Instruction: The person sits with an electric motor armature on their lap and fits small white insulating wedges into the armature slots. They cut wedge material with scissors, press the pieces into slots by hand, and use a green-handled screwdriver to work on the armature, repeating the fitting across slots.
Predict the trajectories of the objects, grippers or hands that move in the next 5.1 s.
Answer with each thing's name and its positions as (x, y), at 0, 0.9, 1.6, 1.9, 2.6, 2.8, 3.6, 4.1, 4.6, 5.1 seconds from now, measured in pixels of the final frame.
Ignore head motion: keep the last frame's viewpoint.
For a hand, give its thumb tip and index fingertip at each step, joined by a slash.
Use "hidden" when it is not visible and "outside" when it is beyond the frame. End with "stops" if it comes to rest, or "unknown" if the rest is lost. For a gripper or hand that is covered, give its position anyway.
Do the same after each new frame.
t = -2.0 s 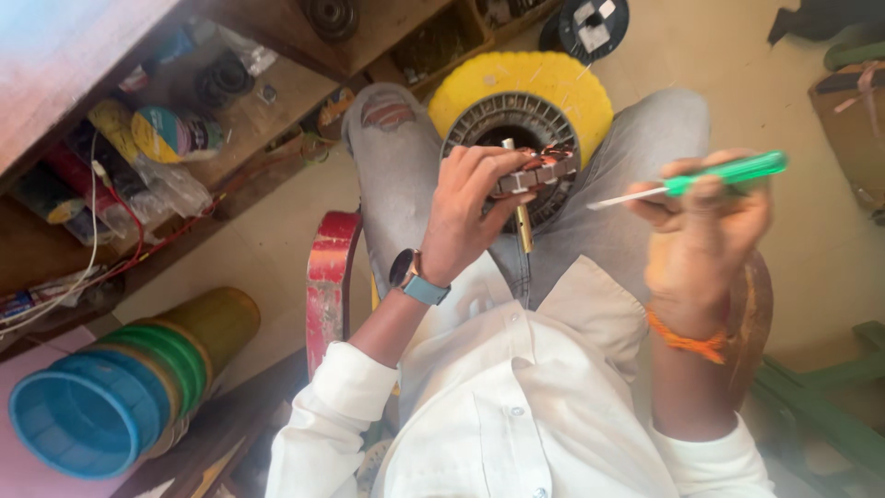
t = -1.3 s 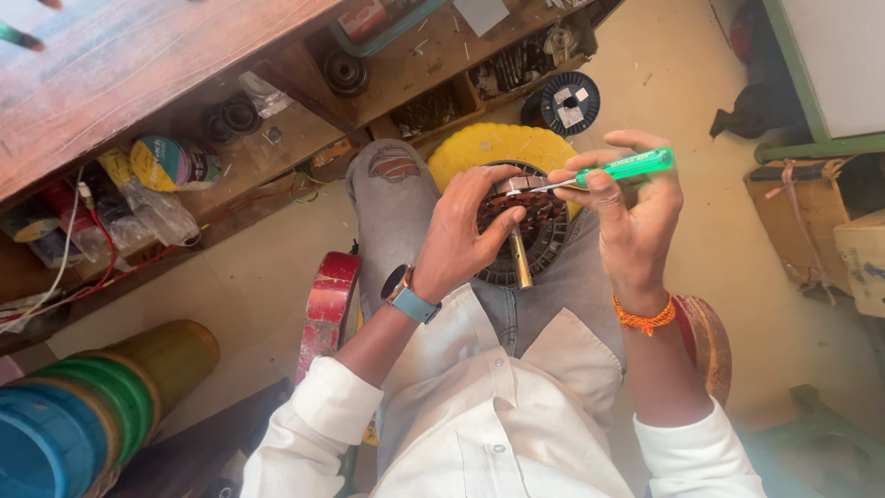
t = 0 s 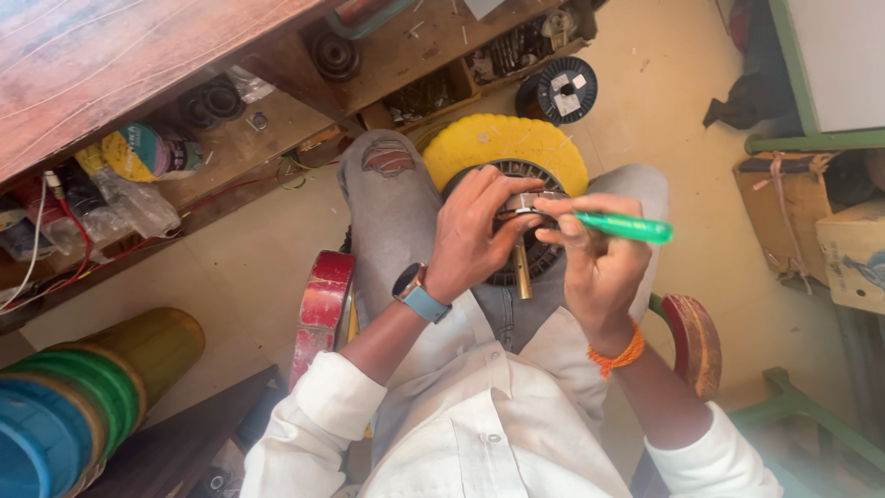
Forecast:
green-handled screwdriver: (597, 221) (601, 233) (635, 300) (613, 290) (612, 266) (606, 251) (626, 222) (620, 235) (623, 208) (622, 237)
copper-wound motor armature: (517, 210) (523, 220) (524, 247) (523, 248) (522, 250) (523, 245) (522, 217) (525, 216) (527, 211) (530, 210)
left hand: (533, 221)/(537, 181) (535, 237)/(544, 195) (526, 285)/(546, 232) (528, 292)/(548, 246) (528, 290)/(546, 248) (517, 286)/(535, 242) (529, 235)/(536, 198) (532, 231)/(552, 190) stops
right hand: (566, 211)/(574, 199) (581, 230)/(588, 212) (604, 301)/(618, 280) (577, 283)/(592, 264) (564, 256)/(579, 248) (571, 249)/(580, 240) (590, 213)/(593, 206) (574, 219)/(587, 215) (578, 199)/(593, 189) (580, 214)/(593, 210)

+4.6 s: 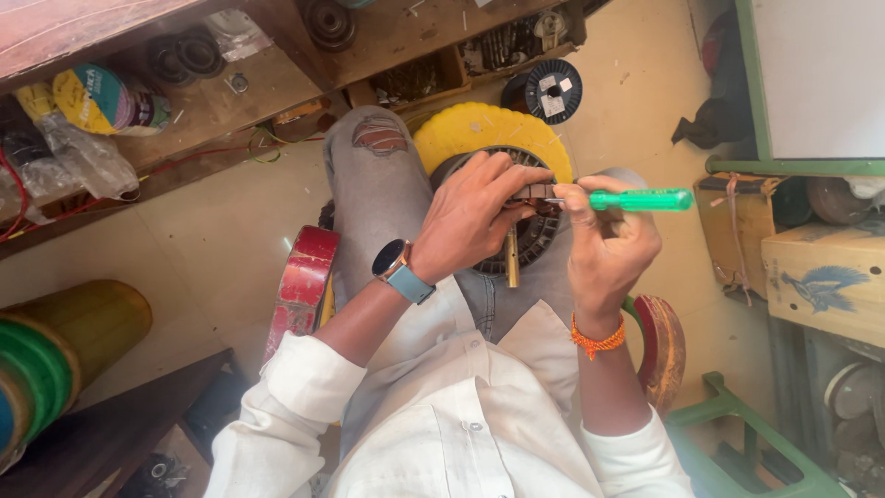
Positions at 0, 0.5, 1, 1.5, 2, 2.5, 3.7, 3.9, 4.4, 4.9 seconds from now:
green-handled screwdriver: (614, 201) (611, 229) (611, 197) (644, 208) (603, 187) (598, 239) (728, 130) outside outside outside
copper-wound motor armature: (520, 198) (523, 197) (526, 194) (528, 198) (525, 201) (526, 198) (526, 220) (516, 206) (501, 208) (501, 208)
left hand: (528, 215)/(546, 174) (528, 214)/(545, 175) (533, 209)/(546, 172) (541, 215)/(549, 177) (546, 210)/(547, 176) (533, 209)/(541, 178) (519, 249)/(548, 206) (533, 243)/(539, 193) (482, 152)/(486, 143) (471, 140)/(481, 137)
right hand: (572, 188)/(586, 180) (573, 203)/(584, 201) (569, 181)/(579, 177) (590, 192)/(603, 188) (548, 185)/(568, 172) (547, 216)/(564, 206) (700, 147)/(689, 157) (719, 8)/(702, 30) outside outside

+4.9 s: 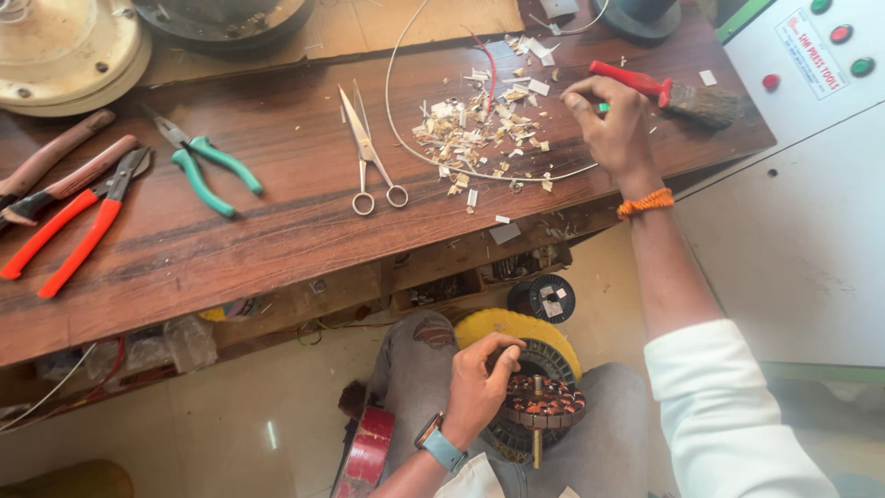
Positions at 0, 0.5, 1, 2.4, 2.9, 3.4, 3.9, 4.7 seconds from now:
green-handled screwdriver: (604, 111) (607, 125) (609, 140) stops
steel scissors: (366, 151) (366, 151) (366, 151) (388, 170) (479, 254) (577, 453) (550, 451) (555, 441)
small white insulating piece: (538, 87) (538, 83) (545, 310) hidden (487, 318) (535, 403) (537, 397) (538, 392)
left hand: (513, 349)/(520, 347) (506, 341)/(514, 341) (529, 356)/(528, 325) (479, 298)/(485, 282) (489, 307)/(492, 297) (525, 398)/(527, 389) (530, 389)/(531, 390) (533, 381)/(531, 386)
right hand: (562, 88)/(561, 86) (530, 76)/(535, 66) (557, 315)/(547, 303) (393, 214)/(401, 212) (489, 298)/(478, 253) outside/(536, 486) outside/(522, 497) outside/(537, 494)

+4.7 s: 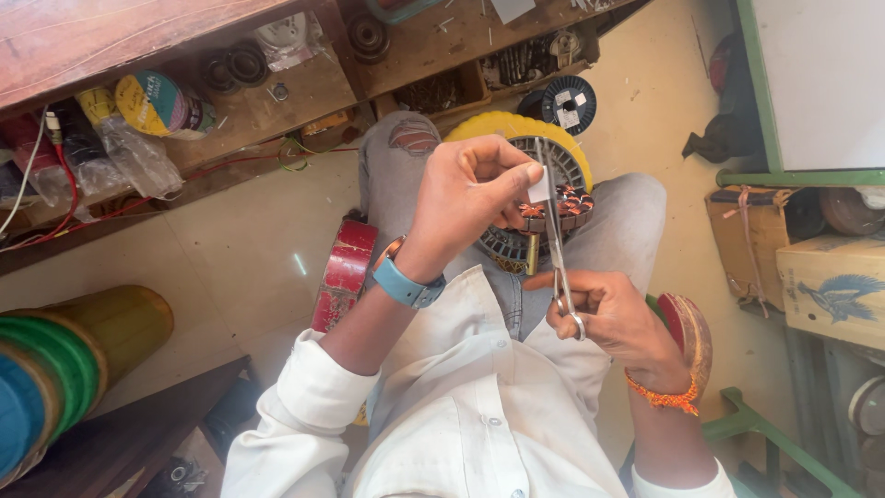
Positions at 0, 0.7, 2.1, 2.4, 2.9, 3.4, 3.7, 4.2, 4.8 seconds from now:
steel scissors: (555, 242) (752, 177) (662, 195) (562, 210) (527, 241) (526, 234) (527, 234) (532, 232) (547, 230)
small white insulating piece: (539, 184) (545, 187) (578, 189) (525, 173) (516, 178) (516, 174) (515, 173) (511, 170) (523, 129)
left hand: (533, 170)/(530, 177) (551, 199)/(563, 130) (560, 179)/(567, 180) (513, 165)/(518, 151) (511, 165)/(510, 159) (509, 160)/(511, 154) (508, 160)/(511, 152) (502, 153)/(508, 144) (510, 141)/(515, 115)
right hand: (557, 330)/(532, 290) (628, 227)/(625, 172) (594, 202)/(616, 196) (546, 286)/(516, 235) (523, 329)/(494, 277) (523, 331)/(497, 273) (523, 324)/(500, 271) (554, 308)/(518, 286) (541, 311)/(520, 271)

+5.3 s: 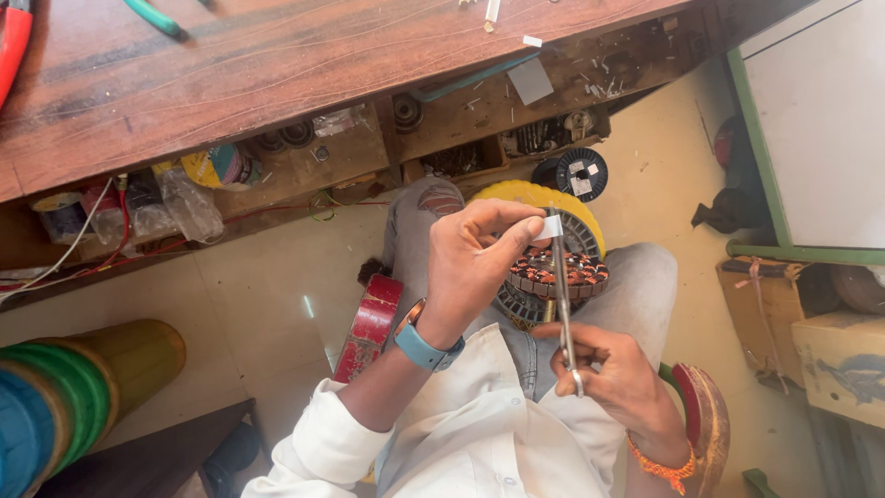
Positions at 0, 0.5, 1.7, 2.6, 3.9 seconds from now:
steel scissors: (563, 302) (564, 300) (630, 261) outside outside
small white insulating piece: (549, 227) (555, 232) (538, 196) (511, 191) (568, 260)
left hand: (534, 223)/(540, 214) (542, 226)/(548, 221) (527, 193)/(530, 192) (510, 183)/(511, 169) (563, 263)/(559, 262)
right hand: (557, 384)/(540, 337) (558, 387)/(542, 345) (598, 339)/(587, 305) (420, 83)/(411, 48) (576, 262)/(577, 238)

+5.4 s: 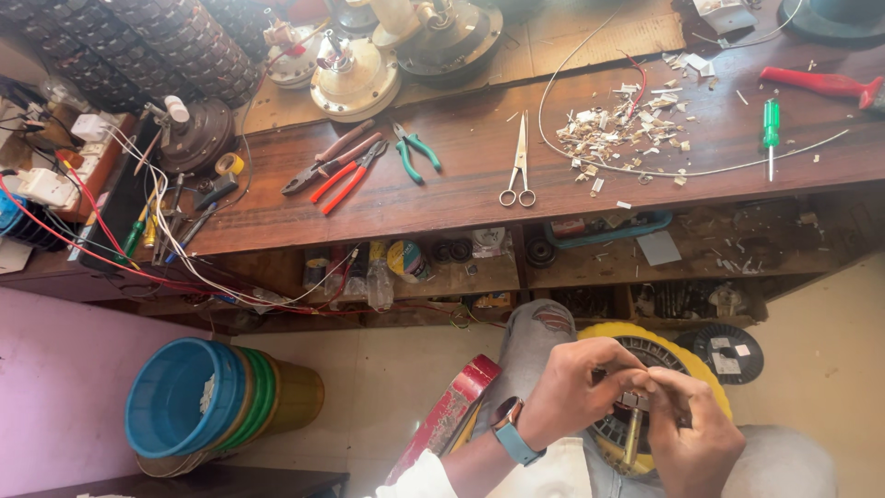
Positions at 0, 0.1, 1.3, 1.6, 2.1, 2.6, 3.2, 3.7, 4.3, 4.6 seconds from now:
copper-wound motor armature: (633, 401) (633, 401) (633, 401) (633, 401) (633, 401) (650, 393) (653, 383) stops
small white insulating piece: hidden hidden hidden (587, 458) (609, 479) (687, 414) (677, 399) (678, 389) stops
left hand: (639, 373)/(637, 367) (639, 376)/(638, 372) (623, 392)/(622, 381) (584, 473)/(590, 441) (598, 483)/(617, 461) (640, 411)/(672, 362) (661, 403)/(684, 375) (668, 399)/(685, 370) (669, 398)/(689, 366) (666, 385)/(674, 368)
right hand: (652, 379)/(661, 368) (647, 383)/(661, 374) (633, 403)/(647, 394) (592, 467)/(593, 462) (618, 486)/(611, 487) (692, 414)/(705, 416) (689, 405)/(692, 397) (687, 392)/(692, 386) (685, 395)/(689, 385) (684, 400)/(691, 391)

